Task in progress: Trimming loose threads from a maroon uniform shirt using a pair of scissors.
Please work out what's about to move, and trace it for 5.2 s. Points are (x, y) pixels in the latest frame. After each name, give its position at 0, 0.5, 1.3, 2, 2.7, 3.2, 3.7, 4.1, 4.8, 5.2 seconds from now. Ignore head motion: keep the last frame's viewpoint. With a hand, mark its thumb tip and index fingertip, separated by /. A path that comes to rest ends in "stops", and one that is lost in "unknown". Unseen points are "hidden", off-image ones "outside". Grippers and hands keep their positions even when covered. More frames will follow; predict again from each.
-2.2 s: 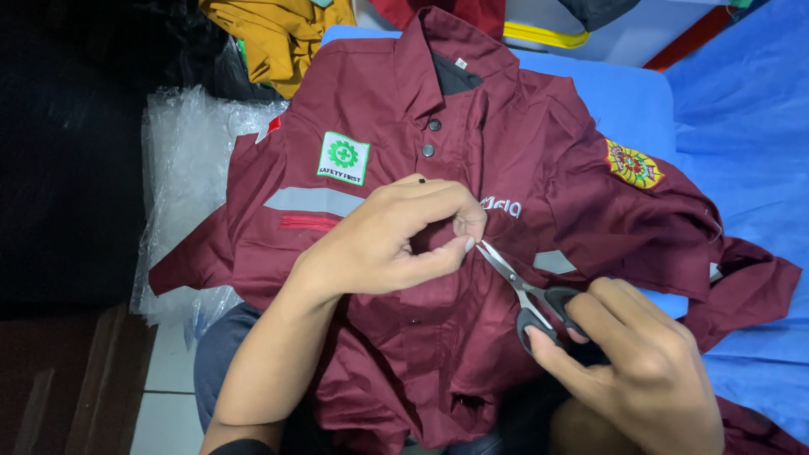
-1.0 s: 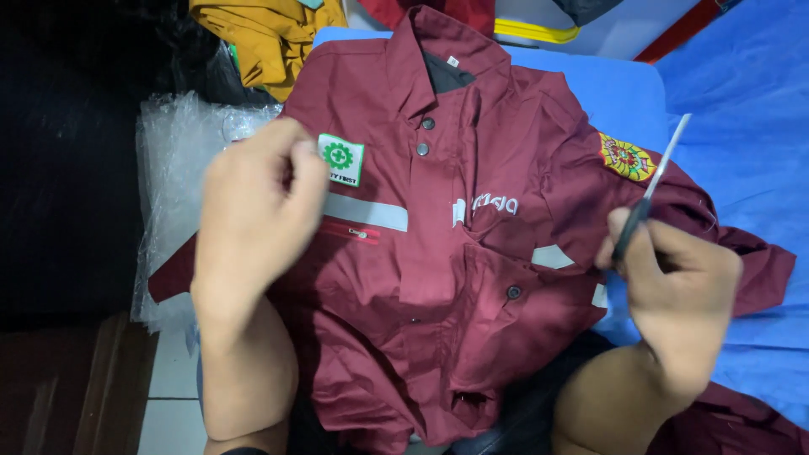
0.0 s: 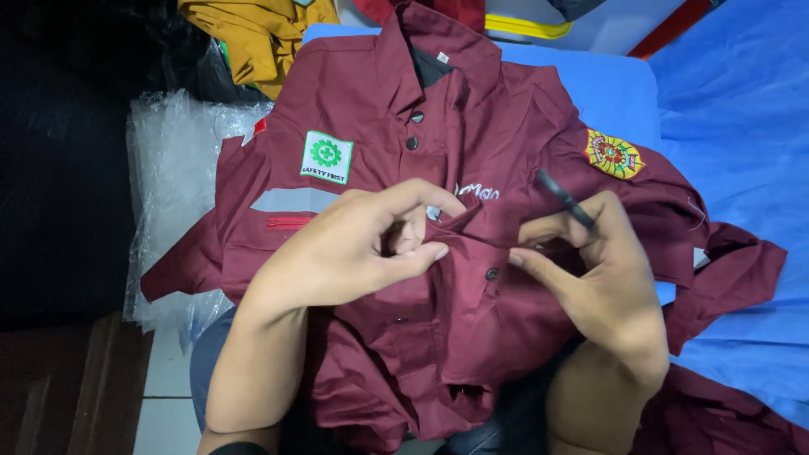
black-handled scissors: (565, 200) (589, 193) (601, 172) (571, 188) (546, 190) (558, 185) (552, 190) (571, 199) (595, 201) (600, 187)
left hand: (438, 254)/(461, 219) (415, 247)/(399, 238) (455, 237)/(450, 249) (467, 198)/(436, 225) (442, 252)/(462, 209) (429, 215)/(400, 219) (431, 187)/(406, 217) (435, 198)/(413, 220) (446, 198)/(428, 217) (478, 240)/(455, 235)
right hand: (516, 257)/(580, 242) (532, 245)/(589, 235) (583, 179)/(596, 212) (545, 200)/(587, 242) (521, 233)/(567, 237) (521, 236)/(573, 227) (511, 223)/(570, 231) (539, 216)/(591, 236) (557, 218)/(600, 230) (537, 230)/(604, 218)

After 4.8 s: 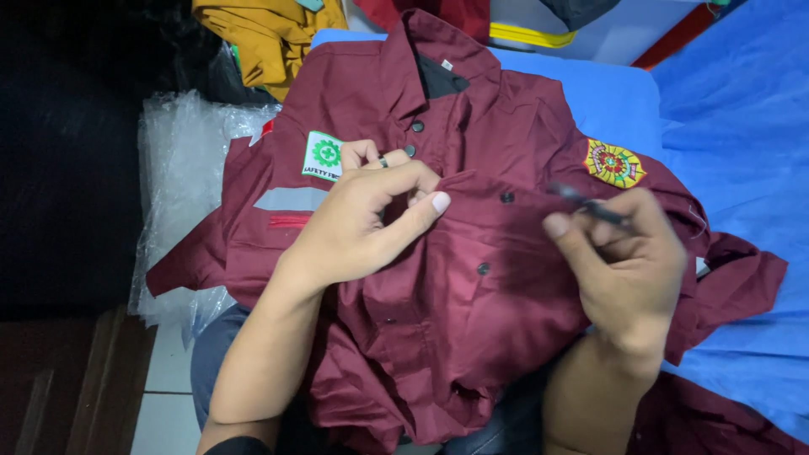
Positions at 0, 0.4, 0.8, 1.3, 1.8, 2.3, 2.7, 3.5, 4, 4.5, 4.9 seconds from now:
black-handled scissors: (592, 206) (597, 192) (560, 186) (516, 228) (503, 212) (511, 206) (503, 213) (505, 207) (502, 201) (499, 207) (497, 216)
left hand: (443, 199)/(425, 217) (474, 241)/(453, 236) (413, 238)/(466, 220) (398, 222)/(433, 258) (432, 215)/(435, 224) (453, 249)/(439, 227) (455, 212)/(421, 224) (447, 280)/(448, 239) (436, 229)/(430, 231) (442, 236)/(436, 247) (438, 240)/(441, 251)
right hand: (554, 222)/(596, 234) (534, 233)/(600, 222) (539, 222)/(575, 222) (506, 262)/(541, 271) (483, 243)/(512, 256) (489, 235)/(516, 238) (475, 253)/(511, 250) (480, 245)/(509, 240) (476, 245)/(502, 231) (473, 248)/(503, 243) (487, 263)/(504, 254)

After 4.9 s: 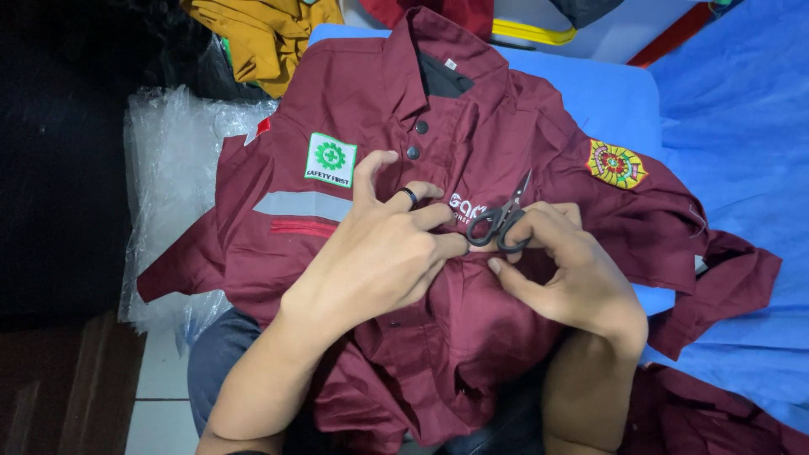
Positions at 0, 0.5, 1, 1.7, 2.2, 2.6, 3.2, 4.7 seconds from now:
black-handled scissors: (504, 219) (544, 196) (511, 212) (532, 199) (545, 208) (536, 211) (544, 209) (540, 204)
left hand: (447, 245)/(449, 256) (452, 247)/(464, 241) (462, 252)/(478, 216) (473, 215)/(418, 236) (476, 254)/(436, 257) (464, 236)/(426, 253) (453, 247)/(454, 262) (485, 270)/(470, 261)
right hand: (493, 266)/(511, 257) (529, 219)/(561, 230) (486, 269)/(526, 249) (485, 270)/(545, 245) (507, 258)/(565, 257) (496, 254)/(545, 259) (498, 251)/(541, 267) (506, 267)/(548, 240)

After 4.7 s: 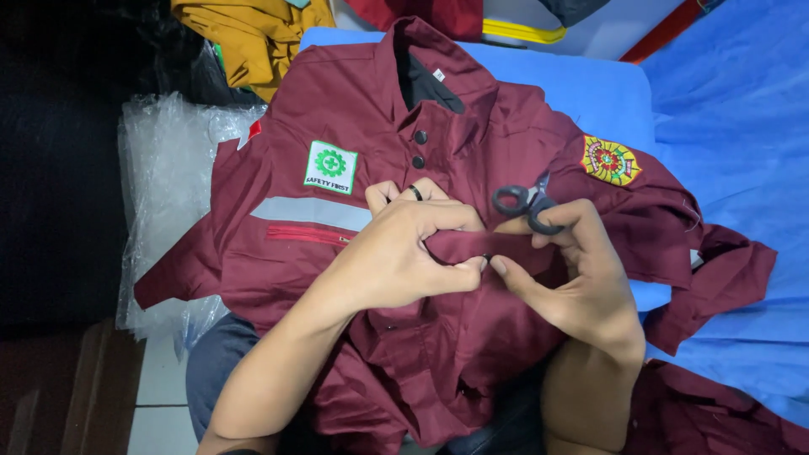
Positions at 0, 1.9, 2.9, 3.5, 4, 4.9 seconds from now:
black-handled scissors: (532, 202) (593, 204) (554, 187) (496, 216) (471, 217) (473, 217)
maroon uniform shirt with patches: (434, 239) (450, 244) (456, 246) (445, 242) (421, 245) (423, 243)
left hand: (478, 269)/(464, 261) (493, 284)/(513, 267) (360, 176)/(355, 122) (301, 193)/(251, 206) (277, 189)/(232, 233) (269, 181)/(240, 179)
right hand: (500, 266)/(542, 239) (550, 235)/(582, 241) (509, 231)/(530, 235) (455, 264)/(497, 268) (444, 257)/(474, 277) (454, 252)/(485, 272)

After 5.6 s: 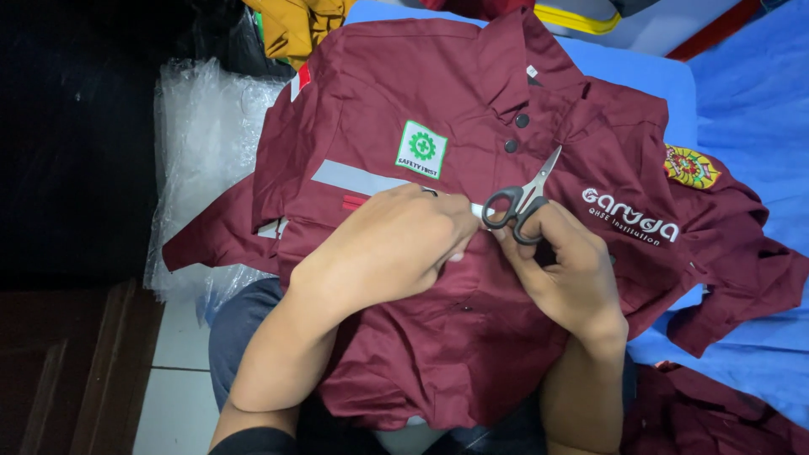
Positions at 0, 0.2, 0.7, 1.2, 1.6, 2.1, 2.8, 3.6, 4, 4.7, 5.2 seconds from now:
black-handled scissors: (523, 200) (525, 200) (522, 198) (496, 206) (458, 131) (498, 178) (485, 200) (489, 197) (498, 189) stops
maroon uniform shirt with patches: (487, 225) (485, 224) (481, 224) (471, 222) (461, 220) (479, 215) (470, 207) stops
left hand: (432, 239)/(439, 248) (393, 207)/(414, 198) (435, 216)/(425, 144) (290, 192)/(265, 197) (421, 225)/(424, 221) (408, 217)/(405, 218) (358, 204)/(340, 220) (405, 204)/(394, 218) (425, 167)/(404, 180) (408, 222)/(424, 230) (431, 220)/(419, 222)
right hand: (500, 232)/(533, 256) (504, 233)/(533, 254) (498, 234)/(529, 253) (480, 254)/(500, 260) (449, 212)/(490, 193) (460, 238)/(493, 228) (462, 256)/(496, 244) (461, 256)/(492, 242) (470, 246)/(494, 232) stops

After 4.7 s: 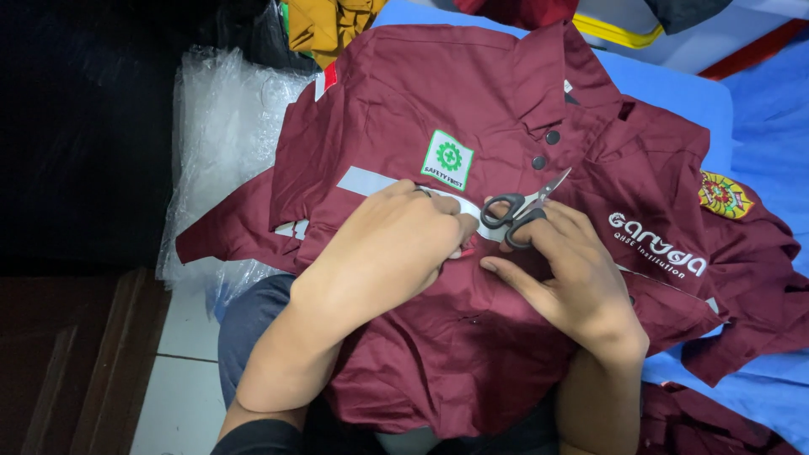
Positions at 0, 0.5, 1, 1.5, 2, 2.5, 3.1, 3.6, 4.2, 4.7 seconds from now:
black-handled scissors: (523, 210) (524, 211) (535, 209) (530, 225) (559, 224) (594, 222) (558, 197) (631, 207) (533, 207) (539, 217)
maroon uniform shirt with patches: (496, 234) (495, 233) (496, 234) (495, 233) (496, 233) (512, 230) stops
left hand: (429, 238)/(445, 247) (454, 238)/(441, 239) (463, 228)/(449, 232) (474, 226)/(459, 233) (461, 260)/(474, 228) (495, 180)/(523, 209) (454, 237)/(437, 243) (490, 202)/(484, 215) (512, 251)/(492, 267) (503, 265)/(492, 238)
right hand: (486, 265)/(515, 248) (487, 266)/(513, 249) (498, 262)/(521, 252) (527, 242)/(548, 264) (555, 245)/(572, 236) (574, 243)/(590, 250) (554, 228)/(577, 228) (655, 242)/(587, 242) (507, 252)/(537, 228) (511, 249)/(552, 248)

